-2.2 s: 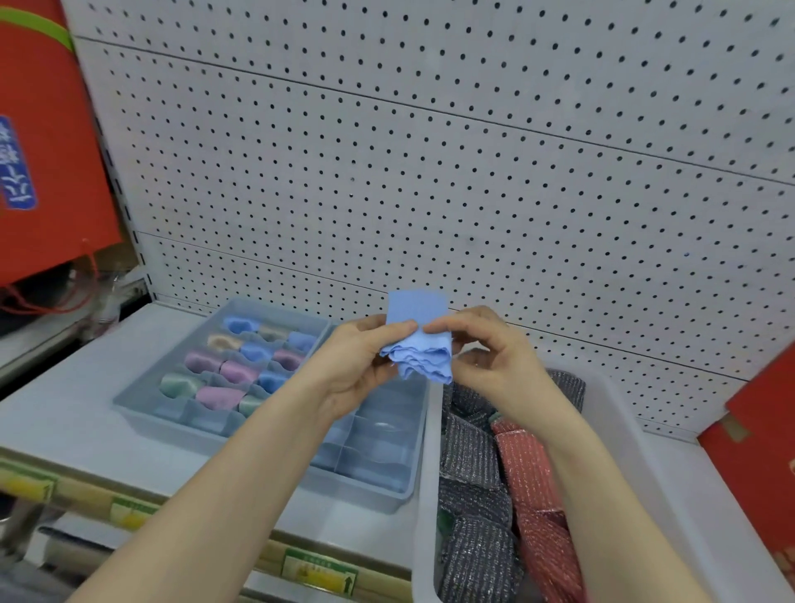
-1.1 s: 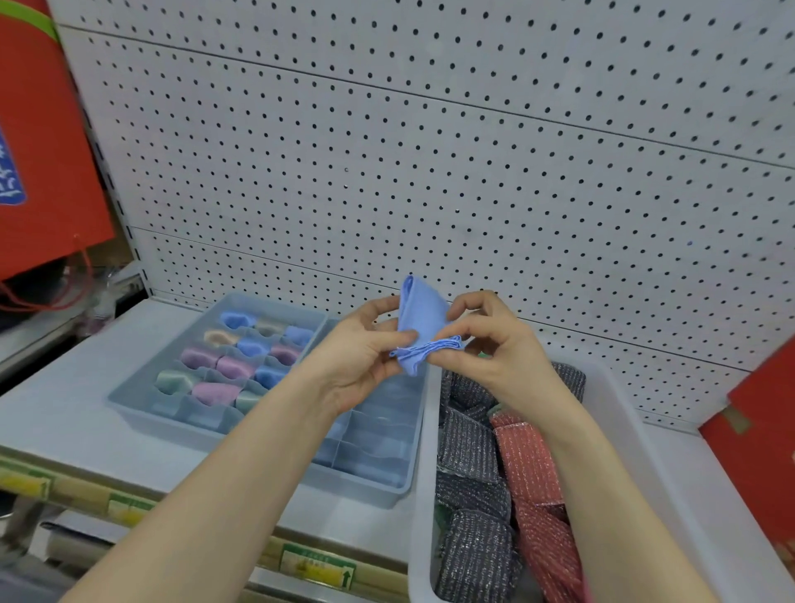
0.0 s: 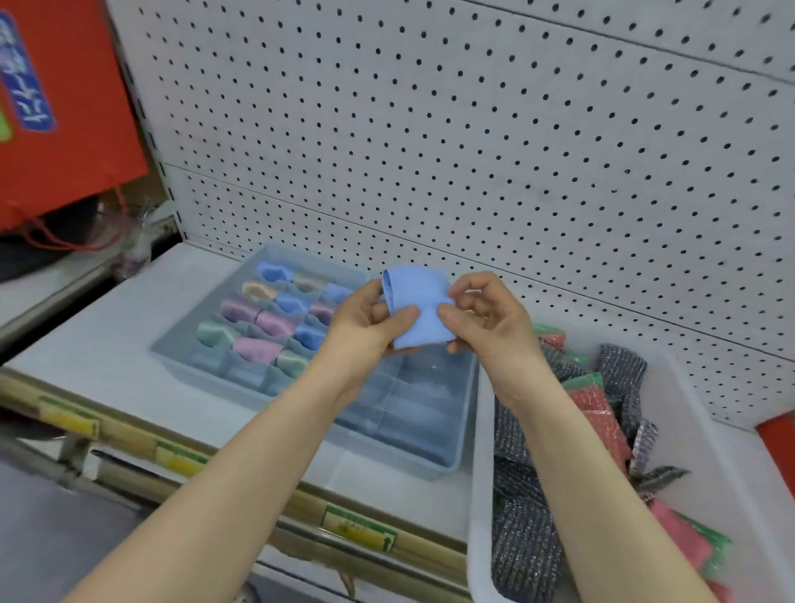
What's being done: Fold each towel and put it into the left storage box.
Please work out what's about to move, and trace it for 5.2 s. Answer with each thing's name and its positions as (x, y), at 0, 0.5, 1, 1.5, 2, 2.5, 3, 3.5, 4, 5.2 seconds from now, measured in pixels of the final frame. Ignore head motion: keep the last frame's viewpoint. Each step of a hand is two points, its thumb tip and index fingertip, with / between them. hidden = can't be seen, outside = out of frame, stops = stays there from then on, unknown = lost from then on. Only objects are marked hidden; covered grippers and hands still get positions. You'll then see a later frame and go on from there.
light blue towel: (419, 305) (323, 307) (299, 305) (276, 320) (246, 321) (232, 305) (196, 347) (190, 355) stops
bright pink towel: (679, 535) (679, 535) (679, 535) (679, 535) hidden hidden hidden hidden hidden (596, 407)
left hand: (412, 313)/(411, 286) (328, 291)/(339, 290) (284, 300)/(307, 292) (262, 307)/(282, 318) (242, 326)/(260, 315) (223, 313)/(231, 294) (170, 327)/(181, 313) (171, 328)/(183, 314) (349, 340)/(370, 328) (602, 341)/(611, 331)
right hand: (441, 310)/(450, 297) (332, 340)/(326, 315) (299, 304)/(315, 316) (265, 293)/(286, 305) (239, 307)/(248, 297) (219, 307)/(245, 292) (197, 347)/(202, 338) (192, 358)/(184, 352) (493, 362)/(484, 349) (657, 368)/(652, 320)

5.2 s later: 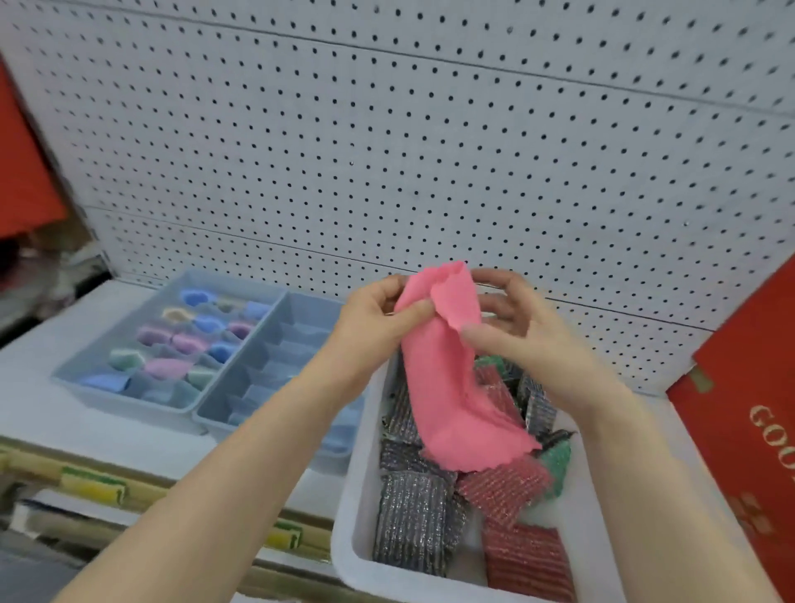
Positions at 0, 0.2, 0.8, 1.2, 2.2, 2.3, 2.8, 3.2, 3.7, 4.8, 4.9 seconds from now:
bright pink towel: (450, 370) (420, 350) (395, 285) (407, 291) (388, 287) (389, 296) (396, 300) (395, 343) (399, 415) (417, 339) (409, 345)
left hand: (432, 306)/(437, 295) (439, 283)/(424, 285) (429, 211)/(428, 210) (441, 198)/(427, 202) (418, 229)/(421, 208) (416, 228)/(423, 214) (414, 226)/(430, 219) (410, 205)/(427, 215) (392, 334)/(400, 319) (434, 307)/(422, 238) (436, 304)/(432, 267)
right hand: (461, 318)/(465, 281) (439, 300)/(456, 244) (446, 251)/(451, 212) (461, 199)/(476, 177) (429, 234)/(418, 202) (430, 241)/(418, 213) (434, 243)/(435, 228) (445, 231)/(447, 227) (419, 392)/(422, 386) (448, 293)/(436, 283) (441, 300)/(426, 290)

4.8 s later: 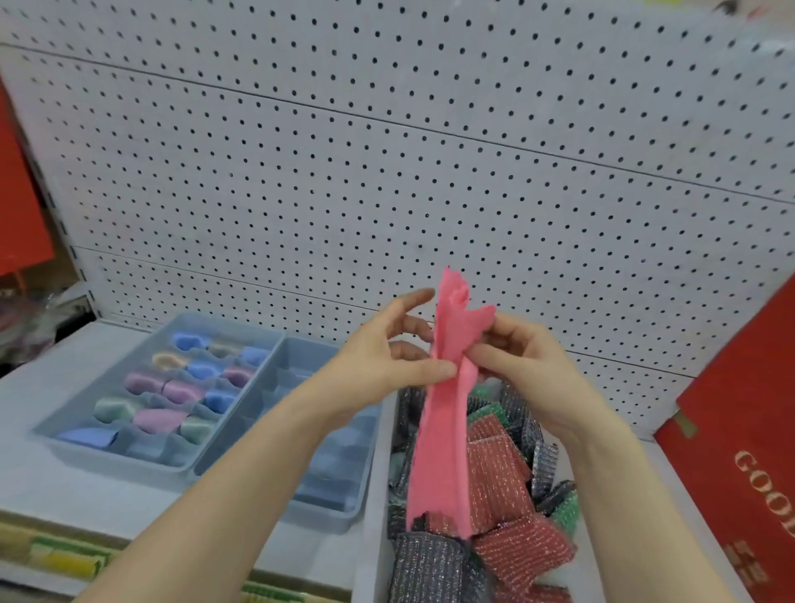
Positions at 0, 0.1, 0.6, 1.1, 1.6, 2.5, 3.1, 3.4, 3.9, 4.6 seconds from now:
bright pink towel: (446, 404) (439, 411) (444, 380) (454, 368) (467, 322) (474, 353) (423, 330) (445, 336) (447, 328) (417, 332)
left hand: (455, 369)/(439, 298) (459, 367)/(449, 327) (421, 317)/(426, 312) (434, 307)/(429, 301) (440, 248)/(445, 242) (447, 288)/(444, 274) (463, 249)/(454, 253) (454, 254)/(449, 255) (455, 289)/(441, 246) (417, 267)/(413, 267)
right hand: (464, 353)/(452, 342) (458, 359)/(443, 349) (478, 325)/(476, 320) (480, 320)/(483, 305) (518, 268)/(524, 260) (527, 273)/(528, 273) (461, 261)/(472, 268) (463, 252)/(471, 261) (478, 269)/(493, 240) (419, 338)/(421, 331)

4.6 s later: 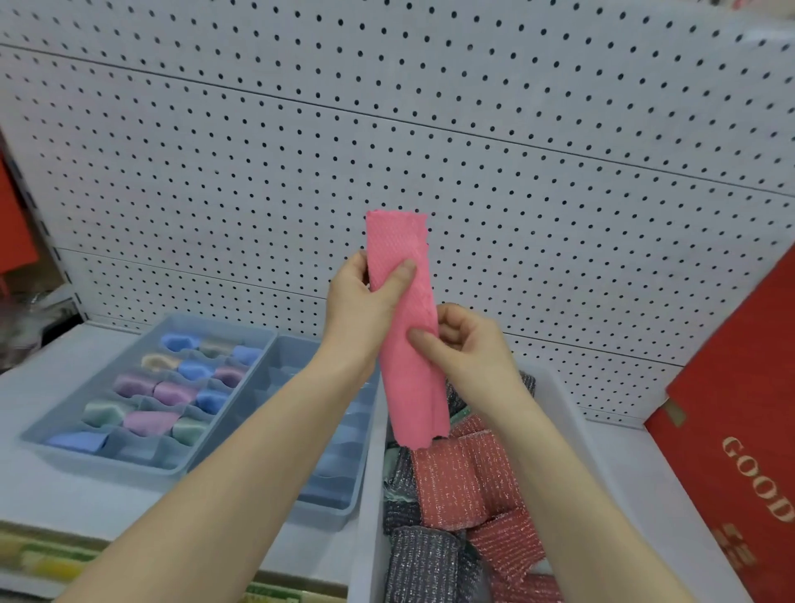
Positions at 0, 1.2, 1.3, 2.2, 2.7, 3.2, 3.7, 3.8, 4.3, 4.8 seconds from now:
bright pink towel: (407, 328) (434, 343) (433, 337) (415, 320) (417, 324) (407, 373) (343, 393) (310, 378) (151, 419) (122, 450)
left hand: (407, 262)/(403, 263) (405, 305)/(426, 305) (399, 298)/(425, 288) (414, 338)/(406, 312) (426, 345)/(414, 313) (402, 374)/(401, 358) (325, 394)/(328, 379) (289, 382)/(294, 364) (52, 414)/(68, 391) (43, 427)/(74, 400)
right hand: (411, 334)/(412, 327) (466, 295)/(451, 274) (439, 315)/(433, 296) (440, 354)/(437, 338) (428, 345)/(446, 345) (424, 410)/(415, 371) (344, 390)/(358, 365) (310, 371)/(320, 354) (137, 424)/(144, 410) (124, 432)/(132, 428)

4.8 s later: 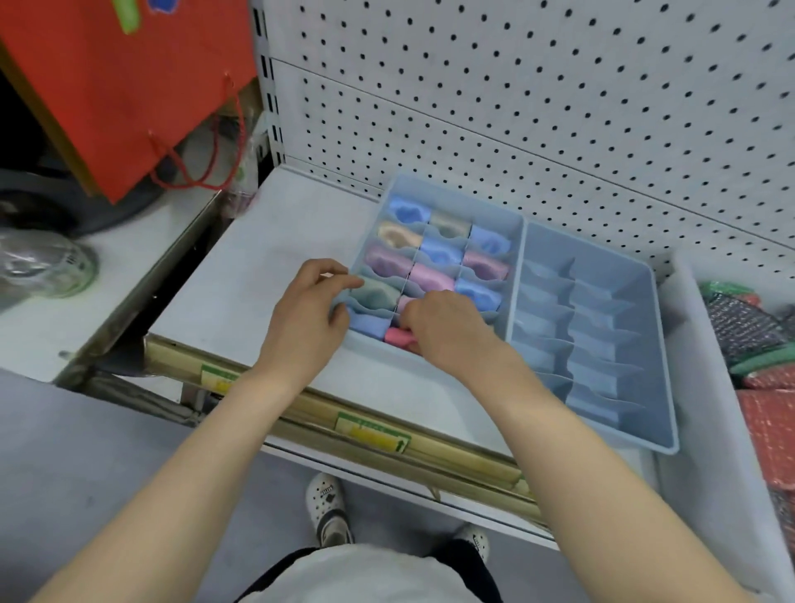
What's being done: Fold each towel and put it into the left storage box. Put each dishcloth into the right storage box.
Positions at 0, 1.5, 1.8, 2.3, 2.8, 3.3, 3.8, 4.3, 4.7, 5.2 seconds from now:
pale mint green towel: hidden hidden hidden hidden hidden hidden (691, 419) (691, 419) (691, 419) (747, 395)
red glittery dishcloth: hidden (793, 446) (777, 486) (788, 490) (773, 475) (775, 504) (764, 471) stops
gray glittery dishcloth: hidden (751, 334) (751, 334) (751, 334) (735, 344) (776, 364) outside outside outside outside
left hand: (336, 308)/(358, 281) (752, 434)/(759, 389) (752, 462)/(767, 429) outside/(729, 429) (781, 474)/(722, 404) (779, 489)/(727, 397) (758, 400)/(774, 316) (741, 373)/(764, 343) (772, 318)/(766, 280) (766, 321)/(791, 267)
right hand: (410, 322)/(410, 317) outside outside outside/(792, 430) (756, 377)/(745, 329) outside (778, 419)/(759, 373) outside outside/(780, 365) (762, 397)/(761, 401)

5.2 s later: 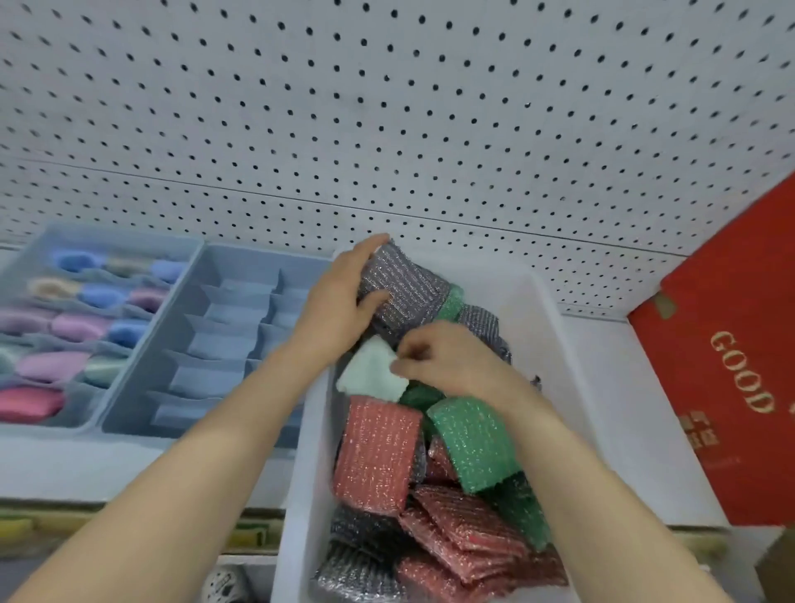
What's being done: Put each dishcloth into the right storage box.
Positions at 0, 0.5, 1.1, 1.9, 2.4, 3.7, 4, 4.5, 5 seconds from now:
pale mint green towel: (373, 370) (427, 314) (418, 303) (396, 308) (393, 302) (235, 297) (103, 301) (55, 407) (50, 408)
gray glittery dishcloth: (404, 288) (360, 378) (360, 378) hidden hidden hidden hidden hidden hidden
left hand: (387, 293)/(386, 238) (424, 298)/(426, 277) (405, 270)/(402, 230) (382, 254)/(399, 260) (387, 247)/(400, 247) (215, 280)/(234, 263) (104, 304)/(110, 257) outside/(35, 385) outside/(32, 392)
right hand: (388, 369)/(394, 373) (455, 288)/(438, 298) (447, 255)/(437, 261) (413, 270)/(415, 240) (394, 250)/(409, 217) (294, 289)/(239, 280) (125, 315)/(129, 299) (79, 398)/(84, 381) (79, 406)/(90, 405)

